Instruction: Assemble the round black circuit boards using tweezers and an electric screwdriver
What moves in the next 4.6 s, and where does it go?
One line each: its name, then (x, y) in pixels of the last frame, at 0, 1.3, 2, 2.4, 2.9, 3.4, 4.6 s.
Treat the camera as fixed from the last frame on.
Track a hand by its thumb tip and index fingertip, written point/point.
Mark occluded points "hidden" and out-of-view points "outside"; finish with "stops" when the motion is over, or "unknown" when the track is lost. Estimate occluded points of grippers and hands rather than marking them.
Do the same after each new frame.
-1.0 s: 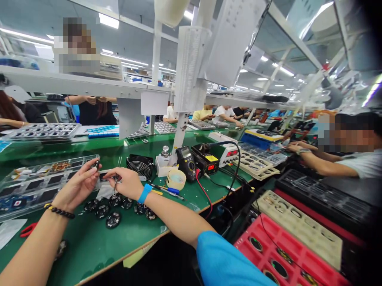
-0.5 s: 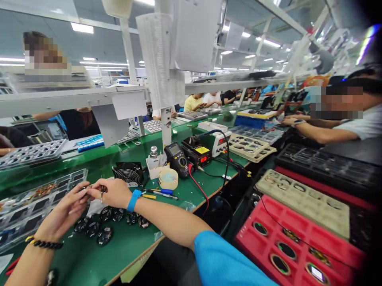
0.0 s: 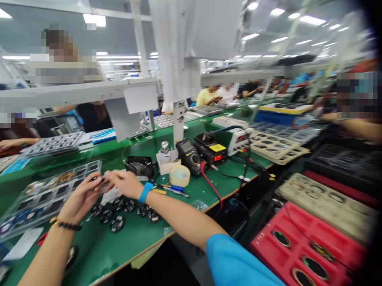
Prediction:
round black circuit board: (95, 179) (103, 177) (107, 177) stops
black tweezers: (107, 182) (122, 176) (123, 175) (123, 177) stops
left hand: (103, 180)/(102, 172) (113, 182)/(110, 166) (111, 183)/(112, 169) (108, 173)/(112, 174) stops
right hand: (106, 173)/(107, 181) (114, 177)/(110, 172) (115, 177)/(113, 172) (114, 178)/(111, 174) stops

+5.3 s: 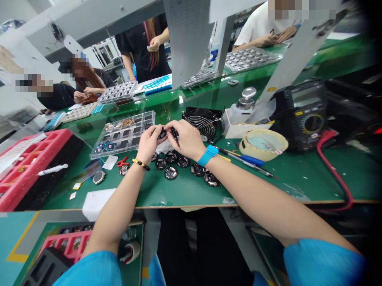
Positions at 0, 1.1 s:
round black circuit board: (162, 134) (165, 143)
left hand: (164, 125)/(166, 128) (177, 146)/(176, 146)

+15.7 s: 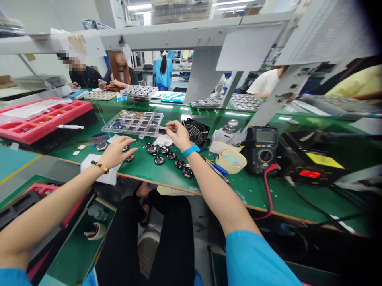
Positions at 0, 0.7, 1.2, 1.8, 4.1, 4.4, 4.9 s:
round black circuit board: (125, 148) (126, 153) (162, 124) (166, 124) stops
black tweezers: (167, 129) (169, 127) (178, 127) (182, 128) (176, 129) stops
left hand: (137, 149)/(137, 141) (134, 160)/(134, 148) (162, 130)/(166, 111) (168, 130)/(168, 119) (166, 133)/(169, 122) (167, 130)/(168, 120) (166, 130)/(168, 121)
right hand: (167, 130)/(167, 127) (169, 127)/(168, 126) (170, 118)/(164, 125) (171, 120)/(169, 127) (170, 127)/(168, 128) (171, 124)/(167, 128) (170, 123)/(168, 130)

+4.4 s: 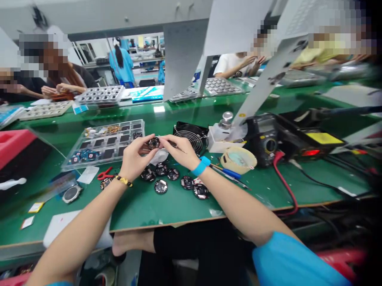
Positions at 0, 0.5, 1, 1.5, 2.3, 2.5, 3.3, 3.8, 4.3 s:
black tweezers: (171, 143) (172, 144) (178, 142) (179, 142) (178, 145) (180, 142) (180, 143) (173, 145) (169, 154)

